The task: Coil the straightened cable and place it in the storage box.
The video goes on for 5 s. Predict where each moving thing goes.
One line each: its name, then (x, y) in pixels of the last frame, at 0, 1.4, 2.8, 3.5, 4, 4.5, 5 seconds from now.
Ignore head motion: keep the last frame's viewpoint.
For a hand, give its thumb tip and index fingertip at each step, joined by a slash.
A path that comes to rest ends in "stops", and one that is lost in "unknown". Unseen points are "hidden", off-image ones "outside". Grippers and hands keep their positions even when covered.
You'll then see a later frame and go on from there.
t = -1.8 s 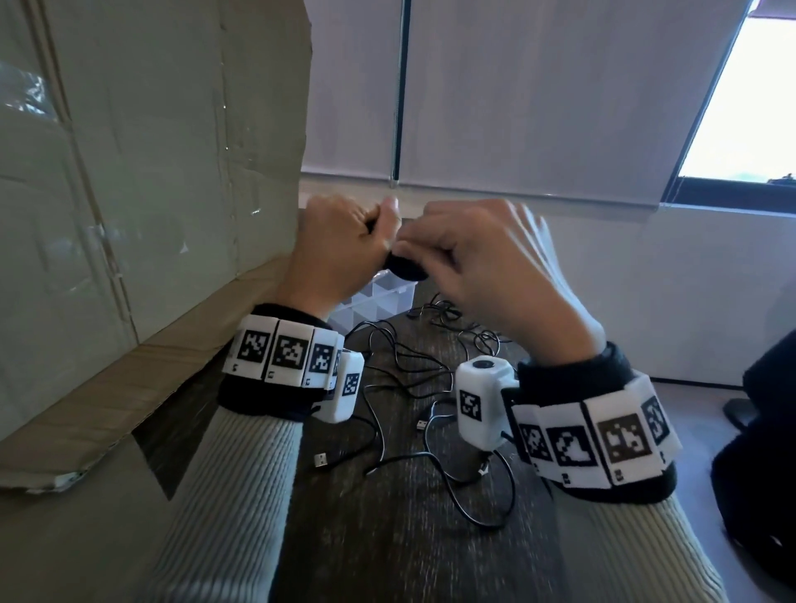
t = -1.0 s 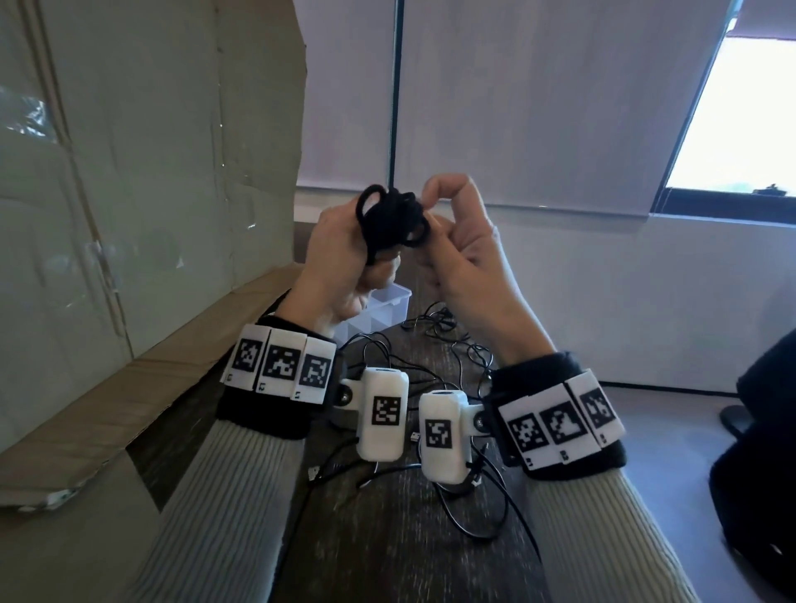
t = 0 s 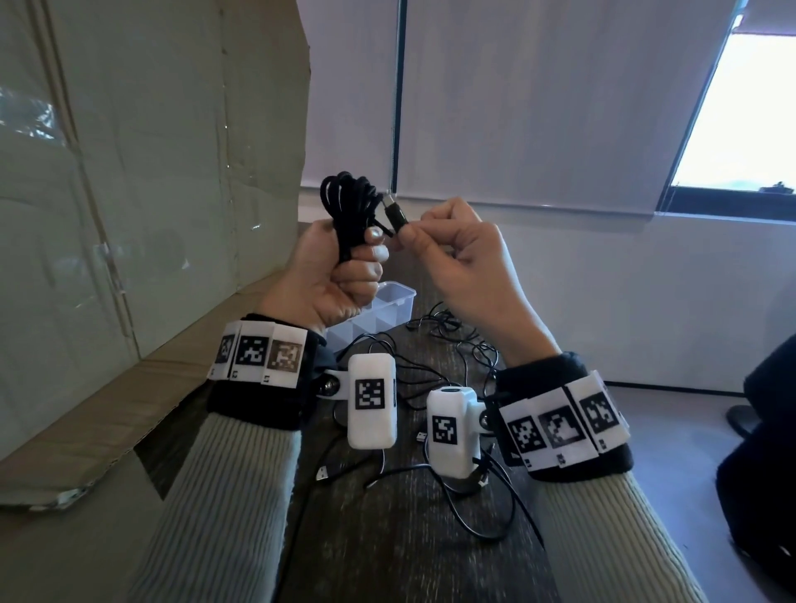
black USB cable: (351, 211) (398, 235) (351, 291) (298, 325) stops
black USB cable: hidden hidden hidden hidden hidden (423, 386) (399, 297)
left hand: (368, 220)/(371, 235) (366, 219)/(375, 252) (221, 311)/(231, 305) (240, 337)/(249, 333) (241, 335)/(255, 330) (253, 326)/(266, 327) (377, 298)/(384, 313)
right hand: (399, 234)/(389, 224) (374, 238)/(397, 223) (351, 267)/(360, 268) (280, 324)/(307, 290) (298, 309)/(298, 298) (435, 407)/(441, 393) (419, 295)/(409, 288)

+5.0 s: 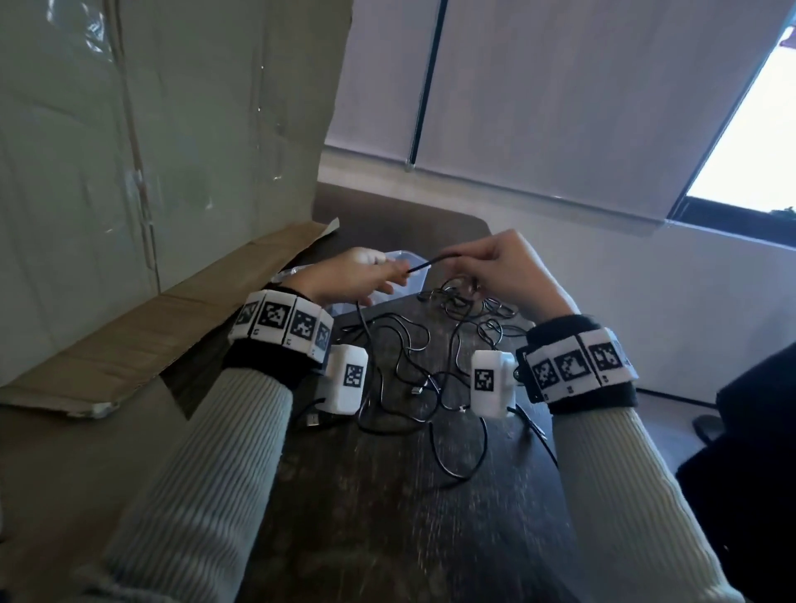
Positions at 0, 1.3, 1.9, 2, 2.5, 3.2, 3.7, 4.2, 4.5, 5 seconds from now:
black USB cable: (429, 262) (488, 206) (461, 219) (473, 201) (543, 206) (465, 252) (505, 175) (543, 179) (485, 215) (436, 159)
left hand: (410, 260)/(412, 276) (431, 214)/(423, 235) (440, 216)/(439, 228) (441, 222)/(438, 238) (420, 252)/(419, 273) (417, 222)/(414, 217) (456, 220)/(461, 235) (422, 223)/(426, 233) (441, 212)/(449, 219) (379, 147)/(403, 162)
right hand: (449, 263)/(440, 255) (544, 199)/(535, 184) (464, 237)/(459, 264) (490, 217)/(482, 241) (647, 195)/(616, 195) (551, 243)/(530, 189) (549, 176)/(530, 185) (643, 196)/(612, 193) (496, 208)/(498, 172) (458, 214)/(457, 246)

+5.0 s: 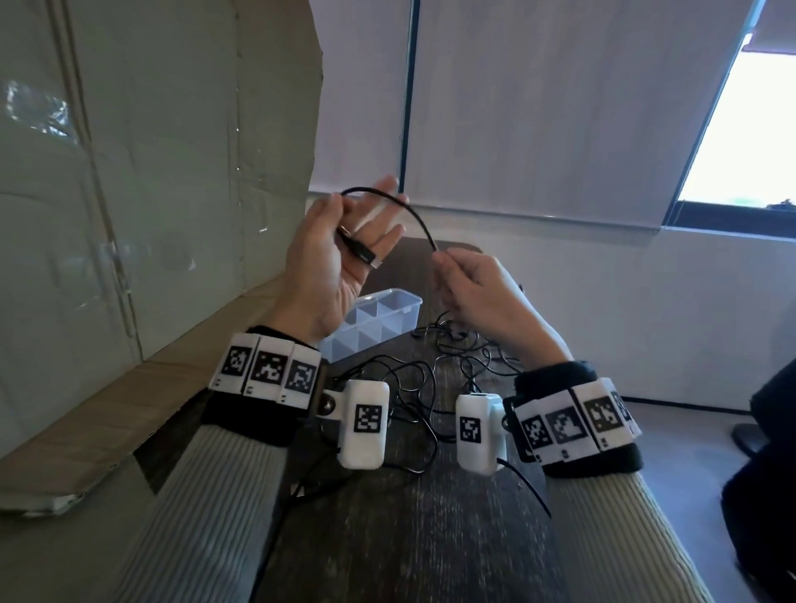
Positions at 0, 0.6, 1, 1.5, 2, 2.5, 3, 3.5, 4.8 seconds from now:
black USB cable: (398, 201) (394, 294) (421, 276) (376, 232) (351, 278) (368, 287) (371, 283) (401, 289) (402, 281)
left hand: (339, 196)/(362, 208) (356, 209)/(382, 228) (426, 238)/(434, 293) (356, 201)/(374, 217) (307, 198)/(327, 226) (349, 208)/(369, 235) (360, 194)/(379, 223) (412, 229)/(418, 284) (398, 219)/(384, 298)
right hand: (430, 253)/(433, 287) (421, 283)/(413, 307) (426, 252)/(434, 252) (460, 226)/(459, 223) (412, 303)/(405, 305) (419, 292)/(413, 292) (456, 261)/(450, 262) (421, 279)/(409, 275) (432, 268)/(419, 285)

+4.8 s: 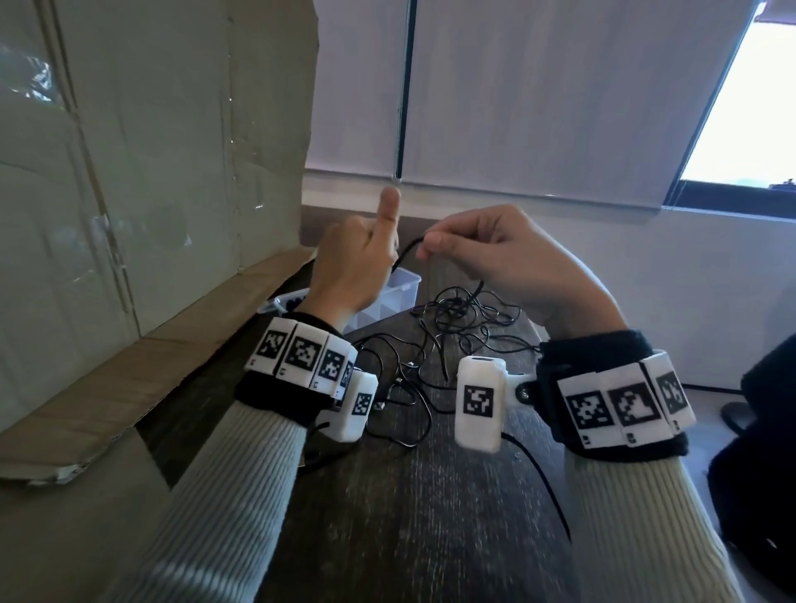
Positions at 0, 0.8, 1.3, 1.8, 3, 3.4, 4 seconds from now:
black USB cable: (403, 254) (395, 243) (358, 264) (408, 258) (352, 249) (409, 269) (400, 243)
left hand: (400, 189)/(384, 272) (397, 191)/(430, 205) (353, 188)/(351, 229) (450, 232)/(430, 296) (316, 170)/(350, 212) (404, 201)/(428, 289) (416, 203)/(435, 223)
right hand: (434, 240)/(420, 257) (456, 222)/(458, 220) (417, 293)/(410, 308) (423, 243)/(419, 248) (407, 324)/(383, 324) (410, 276)/(416, 276) (478, 217)/(477, 217)

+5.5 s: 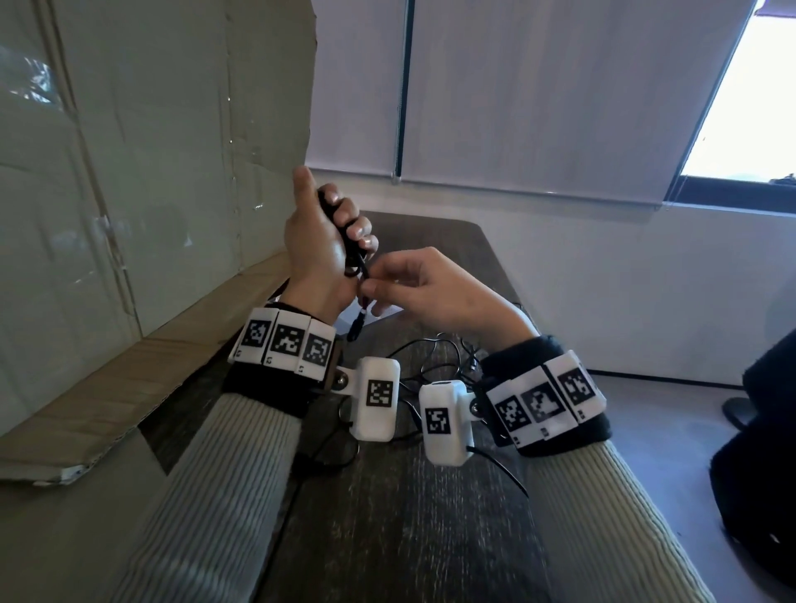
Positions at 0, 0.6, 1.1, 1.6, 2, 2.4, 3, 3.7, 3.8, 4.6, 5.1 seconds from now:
black USB cable: (346, 239) (303, 220) (322, 230) (395, 254) (392, 260) (394, 252) (405, 231) (417, 228) (429, 248) (475, 234) (421, 195)
left hand: (301, 166)/(334, 204) (255, 166)/(302, 164) (263, 166)/(327, 182) (369, 186)/(415, 219) (377, 182)/(427, 265) (380, 183)/(439, 262) (406, 234)/(424, 242) (411, 238)/(424, 221) (422, 259)/(435, 237) (472, 245)/(494, 258) (411, 199)/(439, 203)
right hand: (364, 286)/(361, 292) (379, 291)/(380, 302) (388, 277)/(385, 286) (399, 249)/(383, 246) (396, 246)/(384, 242) (407, 233)/(395, 222) (426, 216)/(416, 197) (427, 263)/(425, 290) (436, 269)/(433, 286) (498, 224)/(481, 223) (468, 192)/(466, 194)

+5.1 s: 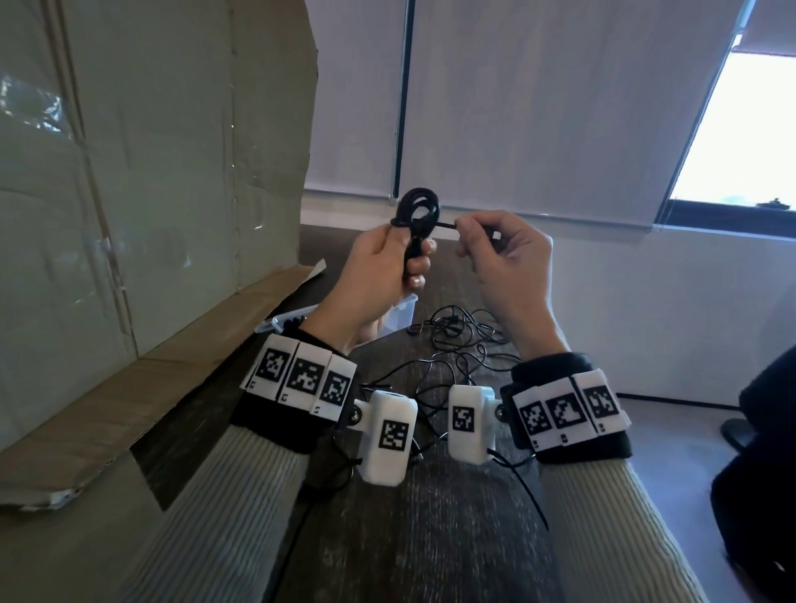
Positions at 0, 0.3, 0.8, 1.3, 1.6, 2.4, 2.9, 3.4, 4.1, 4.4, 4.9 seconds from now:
black USB cable: (415, 223) (393, 221) (396, 221) (419, 224) (409, 228) (411, 232) (430, 266) (481, 329) (435, 220) (397, 210) (392, 198)
left hand: (405, 226)/(432, 230) (388, 231)/(407, 236) (392, 227)/(404, 239) (407, 231)/(421, 227) (396, 234)/(407, 234) (397, 229)/(422, 244) (416, 261)/(427, 266) (462, 322)/(485, 314) (408, 222)/(435, 219) (384, 207)/(403, 214) (371, 197)/(392, 197)
right hand: (460, 220)/(458, 222) (417, 241)/(419, 226) (425, 234)/(414, 226) (456, 218)/(449, 222) (435, 239)/(421, 257) (453, 244)/(429, 230) (449, 284)/(459, 307) (460, 260)/(445, 262) (463, 225)/(458, 205) (423, 225)/(417, 216) (416, 222)/(420, 173)

